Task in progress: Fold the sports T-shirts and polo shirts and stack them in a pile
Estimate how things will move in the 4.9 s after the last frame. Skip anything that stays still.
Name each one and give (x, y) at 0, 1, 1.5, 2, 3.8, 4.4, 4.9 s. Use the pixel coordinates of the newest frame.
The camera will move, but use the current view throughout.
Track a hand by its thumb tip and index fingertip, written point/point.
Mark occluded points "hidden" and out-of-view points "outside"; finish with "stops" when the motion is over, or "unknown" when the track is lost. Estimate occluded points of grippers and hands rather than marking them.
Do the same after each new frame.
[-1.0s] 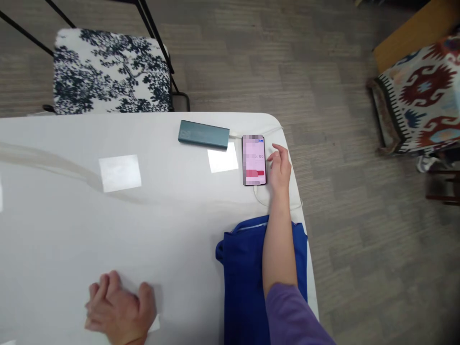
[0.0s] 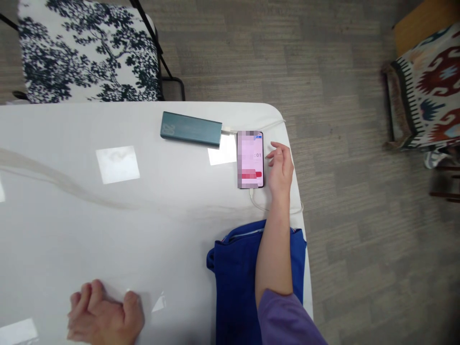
left hand: (138, 289)/(95, 279) (137, 291)/(93, 282) (133, 295)/(96, 280) (115, 307)/(72, 303) unknown
right hand: (281, 152)/(272, 145) (279, 152)/(270, 145) (279, 150)/(270, 144) (291, 165)/(275, 162) unknown

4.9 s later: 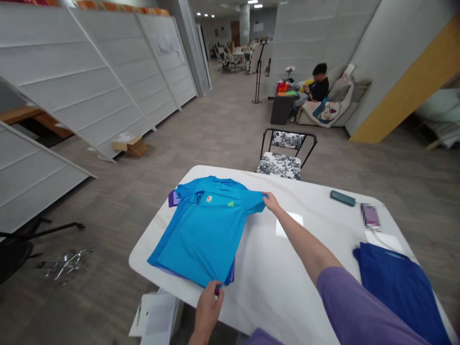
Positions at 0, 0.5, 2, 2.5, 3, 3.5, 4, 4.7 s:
turquoise T-shirt with green logo and white back print: (208, 230) (267, 255) (319, 236) (318, 235) (307, 253) (299, 258) (302, 268) (297, 264)
left hand: (224, 290)/(226, 289) (315, 329)/(309, 328) unknown
right hand: (265, 199)/(261, 194) (325, 226)/(321, 215) (344, 229)/(352, 219) (344, 229)/(352, 219) (345, 230)/(351, 220) (353, 327)/(349, 316) outside (267, 340)/(268, 338)

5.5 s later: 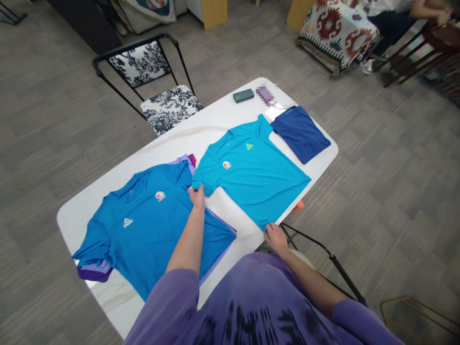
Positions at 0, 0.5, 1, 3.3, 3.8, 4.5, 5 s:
turquoise T-shirt with green logo and white back print: (253, 173) (258, 170) (267, 162) (259, 170) (260, 170) (264, 172) (277, 186)
left hand: (204, 184)/(202, 187) (205, 174)/(199, 174) unknown
right hand: (266, 233)/(266, 232) (278, 228)/(271, 226) (291, 209)/(287, 201) (296, 202)/(287, 200) (292, 191)/(285, 184) (303, 188)/(301, 188) (320, 203)/(315, 202)

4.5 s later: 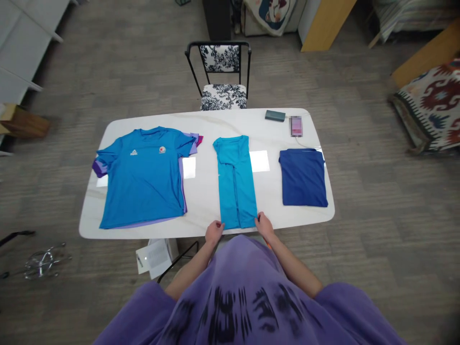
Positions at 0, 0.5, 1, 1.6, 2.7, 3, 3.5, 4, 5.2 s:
turquoise T-shirt with green logo and white back print: (236, 182) (230, 195) (224, 181) (233, 168) (226, 173) (242, 186) (320, 173) (313, 172) (300, 169)
left hand: (224, 224)/(222, 226) (217, 240)/(216, 235) unknown
right hand: (257, 219)/(257, 217) (251, 237)/(250, 233) (250, 204)/(254, 199) (238, 159)/(238, 151) (242, 166)/(248, 166) (266, 191)/(274, 188) (341, 159)/(346, 152) (307, 166)/(308, 158) (181, 145)/(184, 139)

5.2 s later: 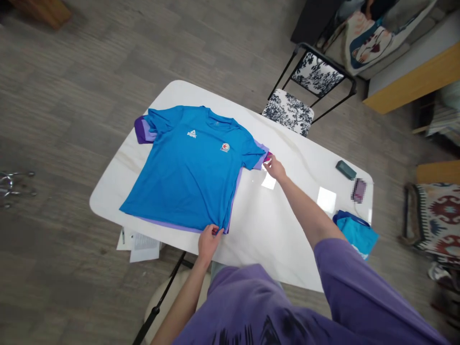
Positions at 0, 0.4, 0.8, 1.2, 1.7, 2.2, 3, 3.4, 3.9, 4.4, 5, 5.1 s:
blue T-shirt with white logo: (193, 171) (196, 167) (193, 170) (218, 189) (273, 213) (268, 214) (276, 210) (271, 214) (270, 214) (270, 214) (273, 215) (275, 215)
left hand: (222, 229)/(219, 231) (208, 229)/(207, 228) (219, 245)/(219, 245) (264, 263)/(264, 264) (331, 270)/(327, 267) (300, 184)/(296, 173) (289, 207)/(289, 192) (252, 261)/(260, 249) (280, 226)/(280, 213) (279, 222)/(279, 209) stops
right hand: (264, 165)/(267, 159) (262, 153)/(263, 152) (271, 146)/(270, 143) (296, 163)/(290, 161) (355, 197)/(350, 193) (320, 204)/(328, 194) (316, 219)/(328, 212) (303, 273)/(314, 264) (333, 227)/(336, 221) (331, 213)/(338, 209) (332, 197)/(339, 193) (334, 201)/(343, 197)

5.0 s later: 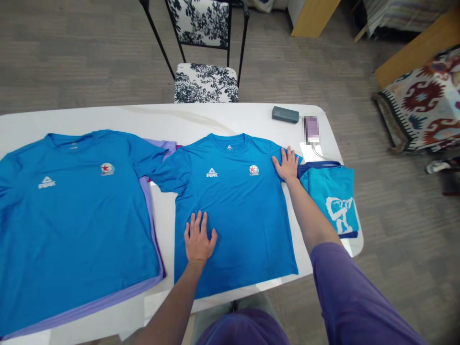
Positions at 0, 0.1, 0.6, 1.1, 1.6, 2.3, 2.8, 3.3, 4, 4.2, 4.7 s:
blue T-shirt with white logo: (234, 211) (233, 212) (231, 216) (228, 220) (236, 212) (240, 215) (254, 220) (260, 218) (255, 213) stops
left hand: (212, 230)/(205, 212) (212, 230)/(204, 213) (211, 233)/(201, 215) (167, 184)/(171, 170) (158, 176)/(150, 172) (171, 172)/(164, 166) (238, 154)/(234, 154) (229, 182)/(231, 171) (226, 207)/(229, 187) stops
right hand: (275, 157)/(284, 148) (275, 163)/(285, 150) (255, 259)/(270, 242) (176, 297)/(182, 277) (173, 303)/(180, 289) (195, 314)/(192, 305) (233, 299)/(234, 286) (233, 291)/(244, 284) (241, 288)/(246, 281) (245, 289)/(249, 280) (252, 287)/(255, 280)

